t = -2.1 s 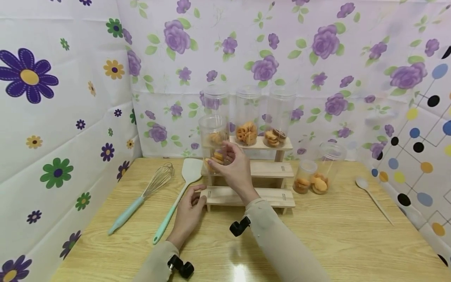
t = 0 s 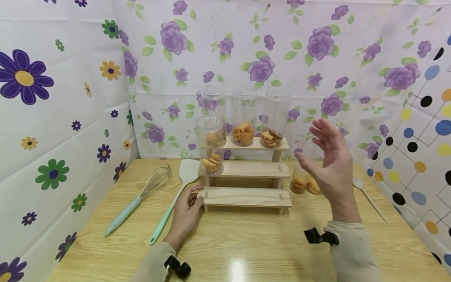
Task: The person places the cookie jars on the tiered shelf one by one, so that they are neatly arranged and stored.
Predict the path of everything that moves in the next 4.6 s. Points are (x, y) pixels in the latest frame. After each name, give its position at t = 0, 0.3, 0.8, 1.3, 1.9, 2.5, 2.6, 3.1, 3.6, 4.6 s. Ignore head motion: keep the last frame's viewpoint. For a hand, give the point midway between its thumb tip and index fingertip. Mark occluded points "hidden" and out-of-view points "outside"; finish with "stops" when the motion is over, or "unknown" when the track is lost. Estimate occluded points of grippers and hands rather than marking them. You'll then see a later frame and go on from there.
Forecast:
clear jar of shaped cookies: (318, 175) (318, 175) (318, 175) (318, 175) (318, 175) (322, 169) (322, 169) (322, 169) (330, 162) (339, 137)
right hand: (303, 140) (333, 139) (337, 148) (326, 161) (318, 169) (316, 172) (316, 172) (315, 174) (323, 169) (325, 147)

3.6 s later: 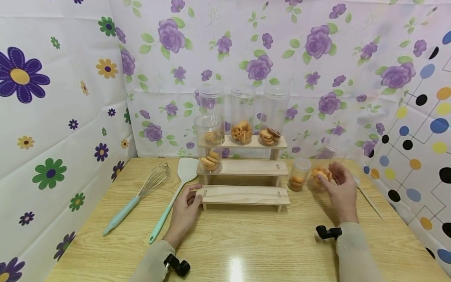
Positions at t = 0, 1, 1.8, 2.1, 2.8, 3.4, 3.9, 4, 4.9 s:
clear jar of shaped cookies: (328, 160) (336, 136) (291, 141) (277, 143) (242, 144) stops
right hand: (321, 167) (323, 145) (284, 150) (271, 152) (240, 150) (237, 154) (238, 153) (240, 152) (285, 147)

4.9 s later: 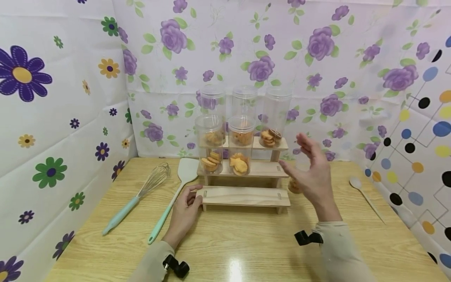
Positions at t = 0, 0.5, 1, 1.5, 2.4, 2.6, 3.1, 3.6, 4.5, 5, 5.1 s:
small plastic cookie jar: (295, 184) (295, 184) (295, 184) (295, 184) (300, 177) (300, 177) (301, 176) (302, 173) (310, 156) (299, 149) (296, 148)
right hand: (286, 148) (311, 145) (311, 151) (303, 161) (296, 176) (295, 177) (294, 178) (296, 175) (303, 158) (292, 153) (289, 152)

